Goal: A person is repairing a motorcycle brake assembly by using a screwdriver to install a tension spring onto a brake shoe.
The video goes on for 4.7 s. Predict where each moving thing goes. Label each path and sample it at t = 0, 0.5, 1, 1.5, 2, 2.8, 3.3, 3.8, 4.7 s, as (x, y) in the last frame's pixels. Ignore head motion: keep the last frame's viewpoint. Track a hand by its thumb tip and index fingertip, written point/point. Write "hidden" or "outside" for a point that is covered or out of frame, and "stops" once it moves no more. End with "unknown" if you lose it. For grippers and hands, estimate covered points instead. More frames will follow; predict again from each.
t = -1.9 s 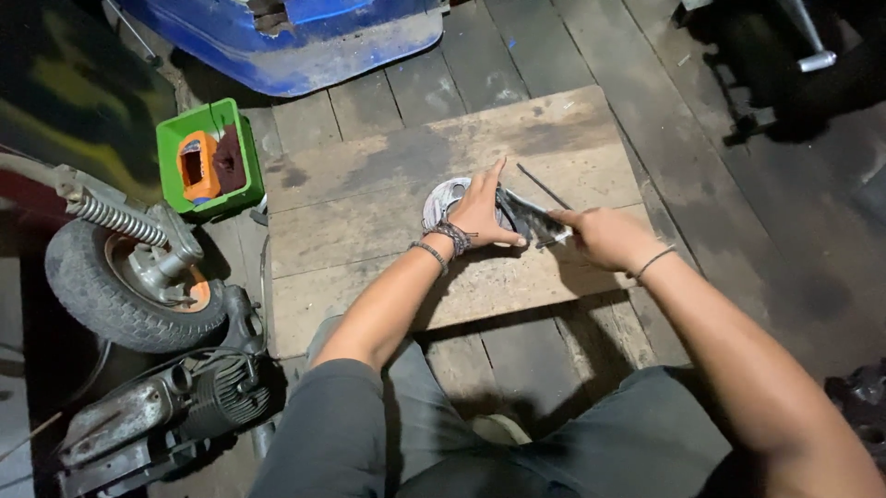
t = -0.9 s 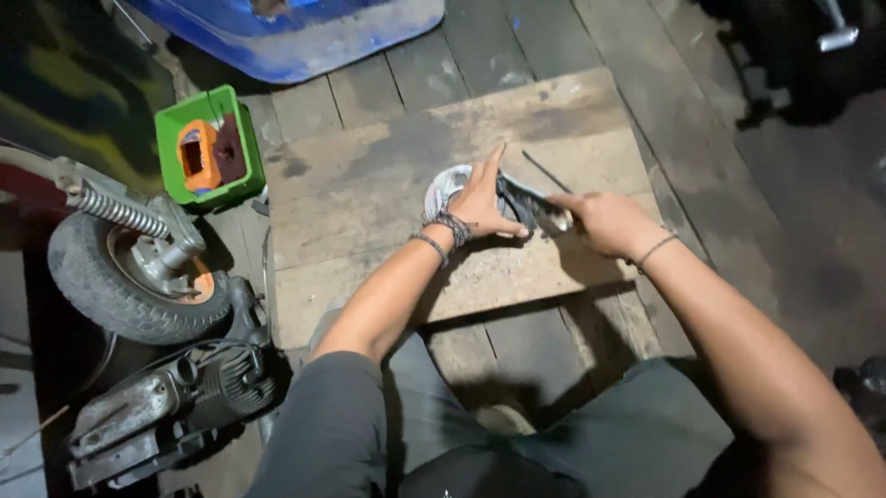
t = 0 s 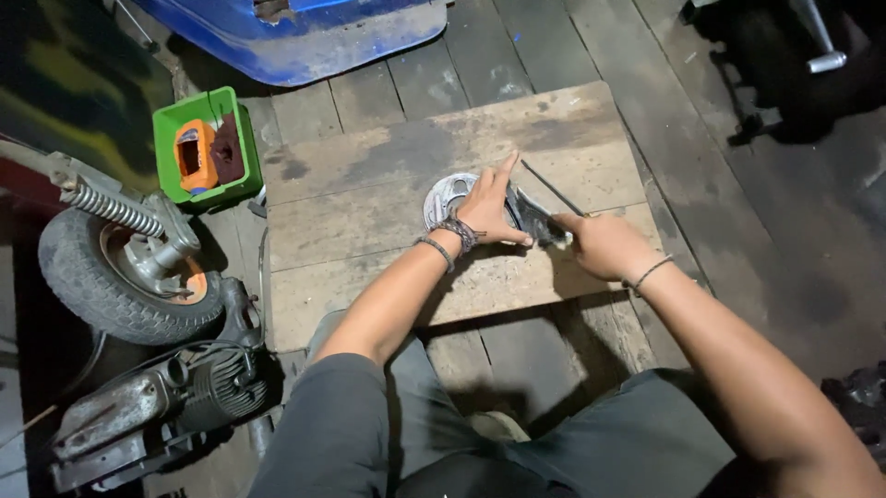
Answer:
wire brush: (544, 224) (544, 220) (547, 226) (551, 230) (552, 236) (555, 245) (553, 242) (549, 233) (540, 225)
right hand: (574, 246)/(555, 220) (575, 245)/(550, 217) (565, 253)/(555, 221) (579, 249)/(562, 225) (587, 258)/(561, 236) (588, 256)/(569, 240) (587, 257)/(570, 241) (578, 253)/(565, 243) (582, 242)/(555, 224)

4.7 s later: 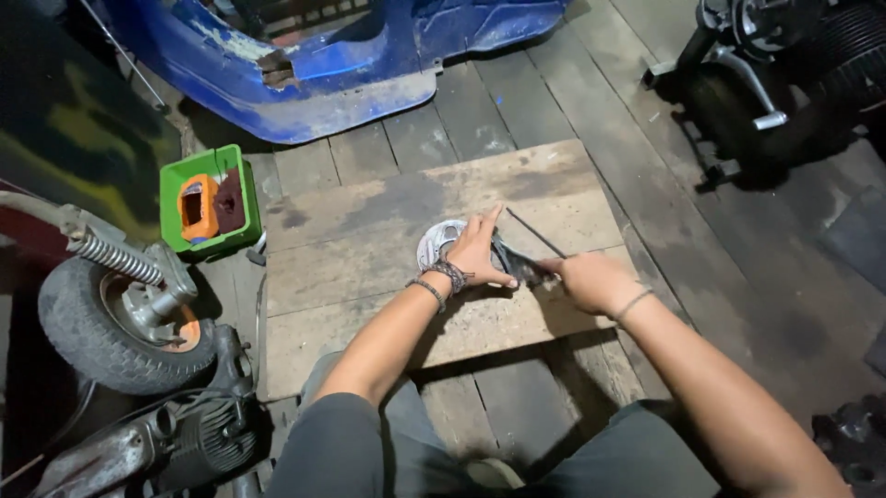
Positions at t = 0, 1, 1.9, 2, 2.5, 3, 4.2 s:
right hand: (566, 281)/(540, 265) (560, 275)/(533, 256) (560, 289)/(544, 273) (558, 284)/(537, 262) (552, 289)/(538, 265) (553, 293)/(541, 268) (558, 284)/(542, 261)

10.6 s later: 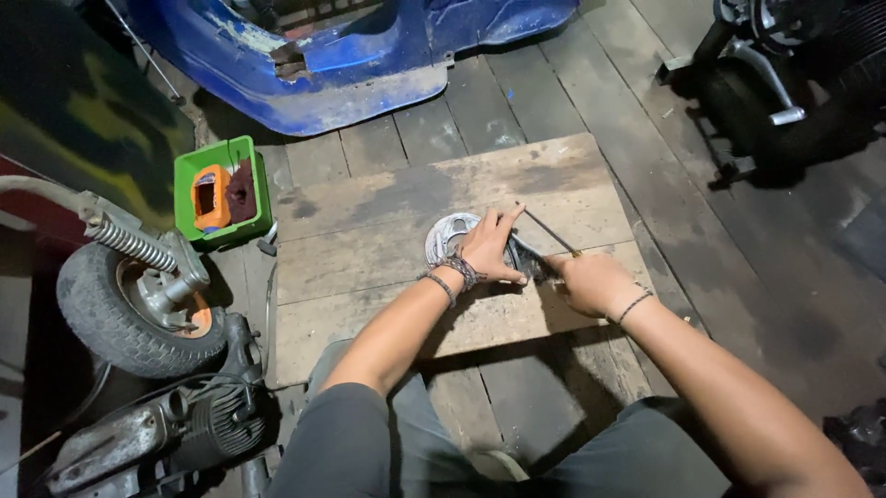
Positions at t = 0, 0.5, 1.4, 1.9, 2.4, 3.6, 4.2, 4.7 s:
left hand: (526, 280)/(524, 204) (525, 281)/(522, 203) (524, 282)/(523, 203) (524, 280)/(517, 203) (525, 279)/(518, 205) (523, 275)/(501, 194) stops
right hand: (558, 291)/(547, 260) (566, 284)/(551, 254) (577, 285)/(562, 273) (575, 286)/(558, 270) (575, 285)/(556, 269) (568, 280)/(547, 252) (569, 274)/(551, 258) (570, 275)/(552, 261)

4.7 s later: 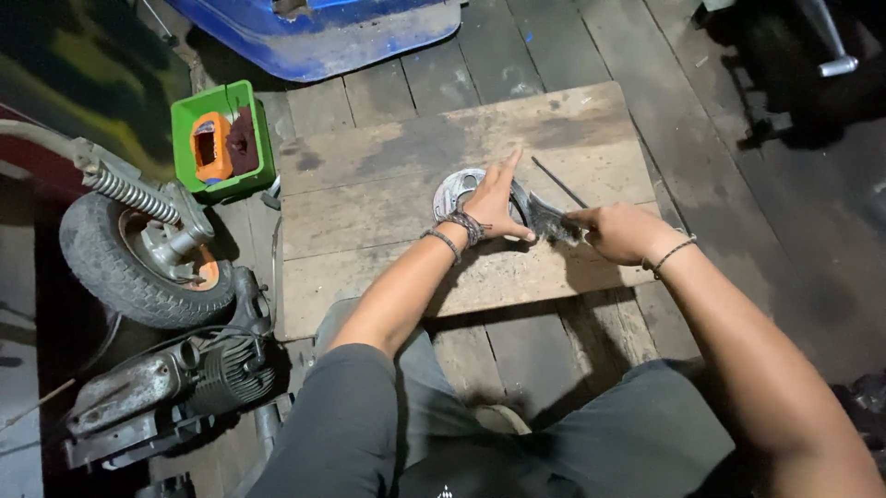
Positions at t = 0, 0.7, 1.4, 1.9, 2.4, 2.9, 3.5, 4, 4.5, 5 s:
wire brush: (556, 220) (550, 214) (551, 226) (553, 224) (552, 224) (554, 229) (554, 229) (554, 225) (554, 227) (563, 238)
left hand: (536, 239)/(520, 147) (537, 239)/(529, 153) (533, 245)/(537, 159) stops
right hand: (584, 237)/(566, 222) (574, 238)/(560, 215) (575, 249)/(559, 228) (579, 245)/(562, 223) (577, 244)/(562, 220) (582, 249)/(565, 226) (579, 249)/(566, 229) (581, 248)/(566, 223) (584, 249)/(569, 228) (589, 259)/(574, 240)

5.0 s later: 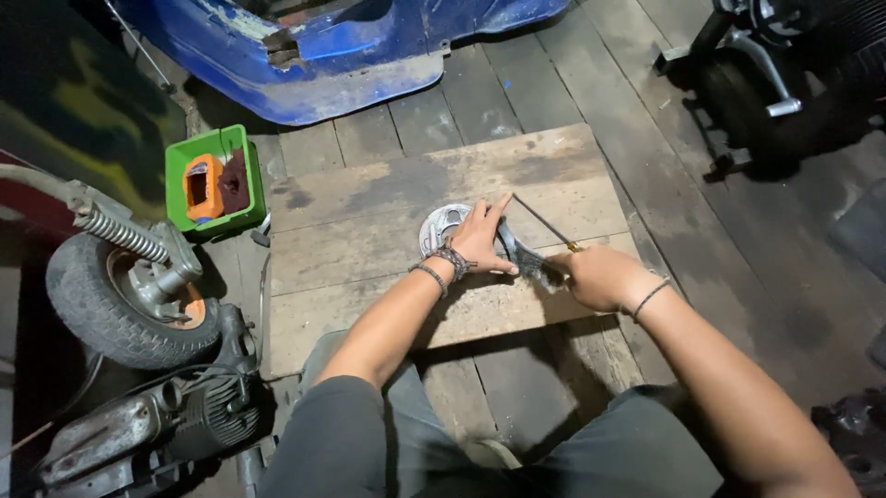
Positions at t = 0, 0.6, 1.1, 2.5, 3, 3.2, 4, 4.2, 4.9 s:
wire brush: (541, 264) (530, 252) (532, 254) (526, 242) (527, 241) (526, 242) (536, 258) (529, 249) (529, 258)
left hand: (517, 271)/(511, 193) (516, 272)/(514, 195) (518, 271)/(516, 191) (512, 267)/(496, 186) (513, 267)/(494, 186) (515, 268)/(499, 187) (513, 270)/(504, 189) stops
right hand: (567, 284)/(553, 266) (555, 275)/(540, 253) (559, 272)/(543, 254) (560, 263)/(538, 243) (560, 262)/(543, 240) (555, 259)/(538, 238) (558, 277)/(549, 259) (553, 275)/(542, 252) (556, 279)/(543, 261)

